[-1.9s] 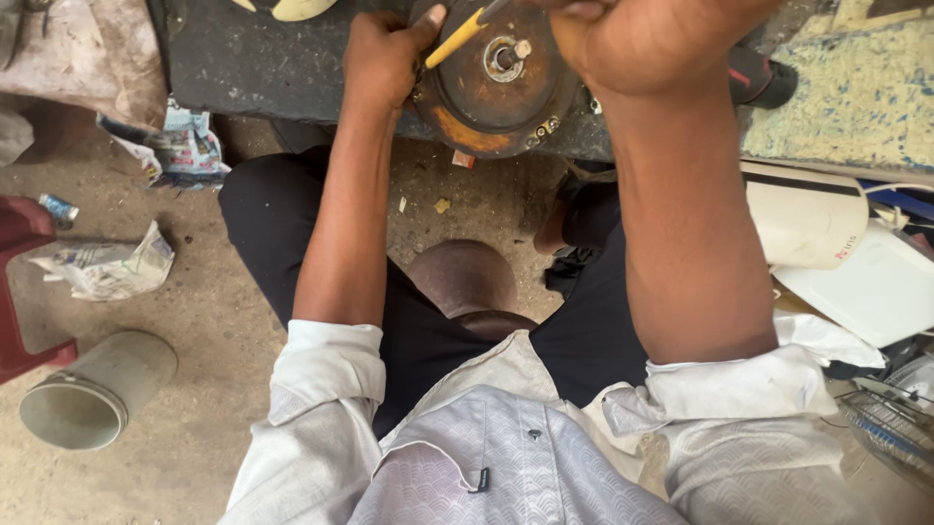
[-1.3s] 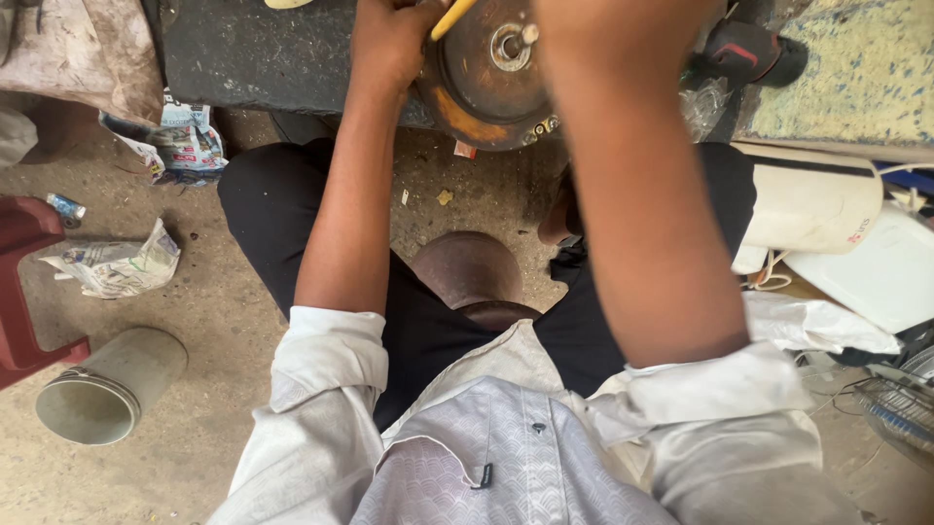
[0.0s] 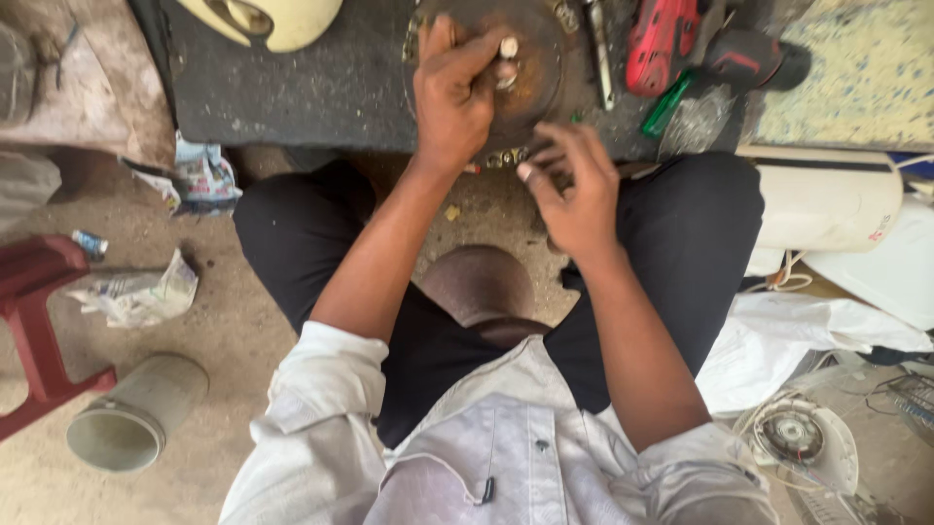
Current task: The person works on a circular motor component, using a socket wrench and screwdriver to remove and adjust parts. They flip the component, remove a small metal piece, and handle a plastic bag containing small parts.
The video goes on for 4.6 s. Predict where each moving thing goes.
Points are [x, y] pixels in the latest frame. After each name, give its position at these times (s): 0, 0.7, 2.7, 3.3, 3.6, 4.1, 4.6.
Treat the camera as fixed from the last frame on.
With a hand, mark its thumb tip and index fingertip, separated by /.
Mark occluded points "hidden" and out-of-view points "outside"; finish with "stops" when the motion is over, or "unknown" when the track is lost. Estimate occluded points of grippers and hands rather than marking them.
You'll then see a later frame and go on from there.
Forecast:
round rusty fan motor housing: [493, 76] [492, 75] [525, 100] [551, 99] [601, 93] [482, 90] [470, 83]
left hand: [509, 62]/[507, 34] [581, 32]/[538, 88] [537, 70]/[604, 71] [557, 70]/[603, 47] [558, 64]/[572, 30] unknown
right hand: [525, 170]/[535, 132] [535, 160]/[573, 86] [528, 48]/outside [528, 99]/outside [597, 146]/[689, 46] [531, 150]/[566, 91] [482, 61]/[485, 24]

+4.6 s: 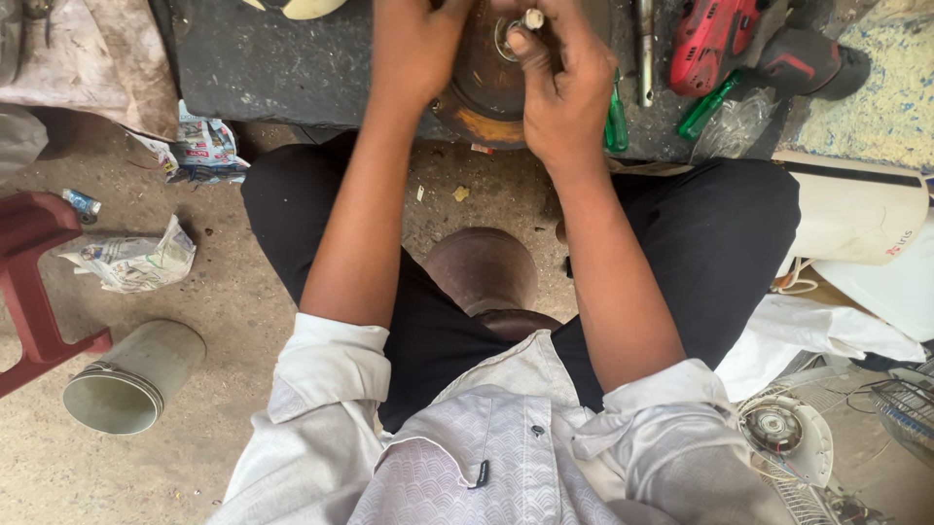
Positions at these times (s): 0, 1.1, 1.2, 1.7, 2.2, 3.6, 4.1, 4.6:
round rusty fan motor housing: [499, 55] [498, 32] [499, 31] [497, 33] [497, 41] [510, 55] stops
right hand: [514, 31]/outside [488, 12]/[548, 31] outside/[534, 14] [509, 11]/[537, 47] outside/[533, 49] outside unknown

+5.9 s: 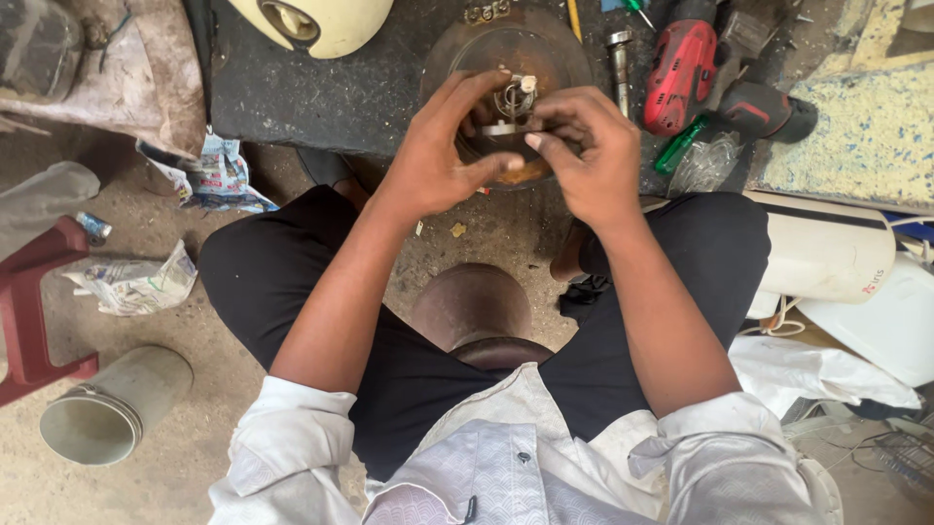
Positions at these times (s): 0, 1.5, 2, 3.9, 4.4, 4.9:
small metal bearing puller with white ring: [508, 128] [503, 123] [503, 112] [487, 222] [494, 219] [501, 151]
left hand: [519, 167]/[505, 78] [513, 88]/[524, 65] [502, 126]/[499, 75] unknown
right hand: [535, 137]/[539, 115] [531, 129]/[534, 112] [529, 121]/[535, 104] [520, 218]/[505, 202] [532, 218]/[516, 201] [539, 161]/[533, 140]

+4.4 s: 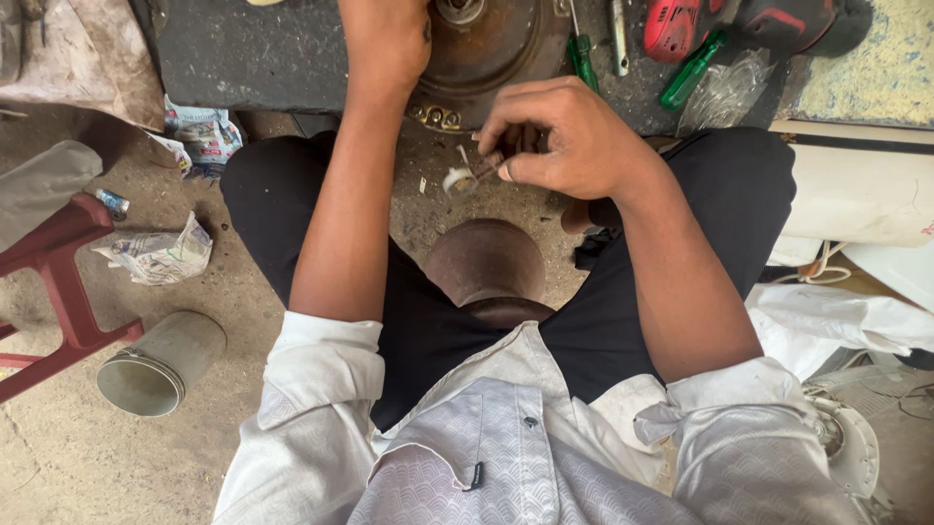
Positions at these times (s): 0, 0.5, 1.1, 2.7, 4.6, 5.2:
round rusty fan motor housing: hidden [480, 39] [477, 49] [471, 39] [468, 55] [473, 55]
small metal bearing puller with white ring: [468, 175] [468, 94] [477, 52] [468, 9] hidden [564, 22]
right hand: [512, 170]/[492, 152] [514, 102]/[503, 77] [517, 61]/[511, 45] [492, 16]/[490, 1] unknown

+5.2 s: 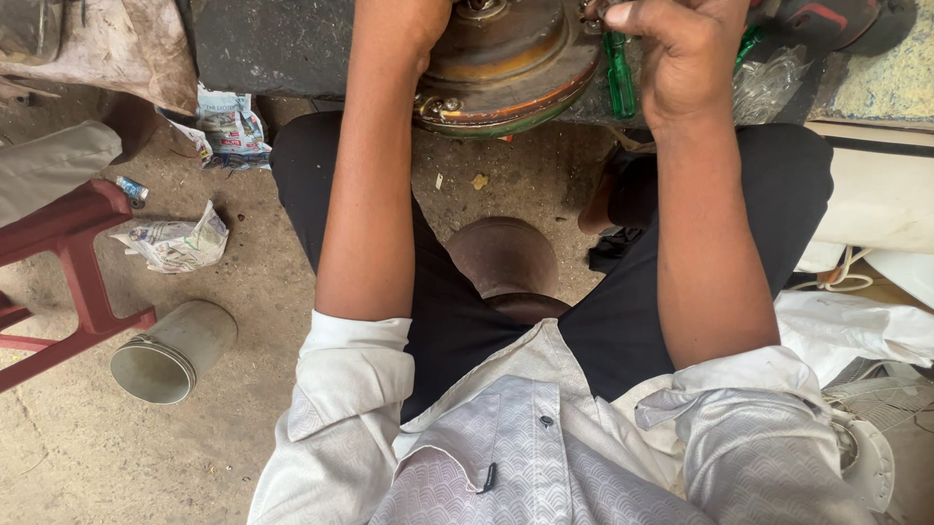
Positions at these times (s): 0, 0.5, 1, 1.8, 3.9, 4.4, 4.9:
round rusty fan motor housing: [493, 47] [506, 51] [519, 43] [521, 41] hidden hidden hidden
small metal bearing puller with white ring: [595, 12] hidden hidden hidden hidden hidden [476, 93]
left hand: outside/[432, 11] outside/[449, 8] outside outside unknown
right hand: [619, 14]/[623, 1] outside outside outside unknown

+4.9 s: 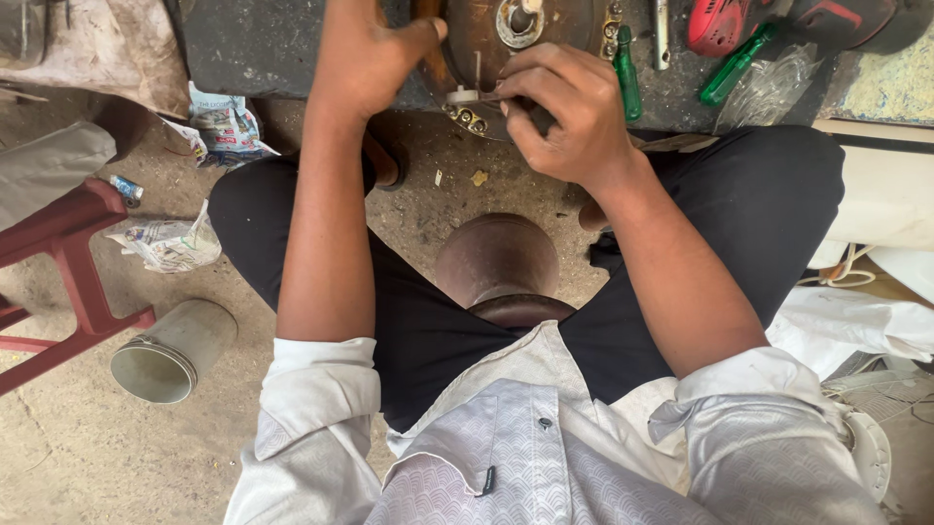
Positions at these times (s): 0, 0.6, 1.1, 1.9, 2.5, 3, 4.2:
small metal bearing puller with white ring: [474, 95] [513, 27] [513, 25] [519, 8] [507, 23] stops
right hand: [520, 96]/[518, 92] [544, 46]/[550, 38] [549, 35]/[556, 25] [540, 26]/outside [524, 41]/outside [501, 42]/outside [498, 41]/[535, 2]

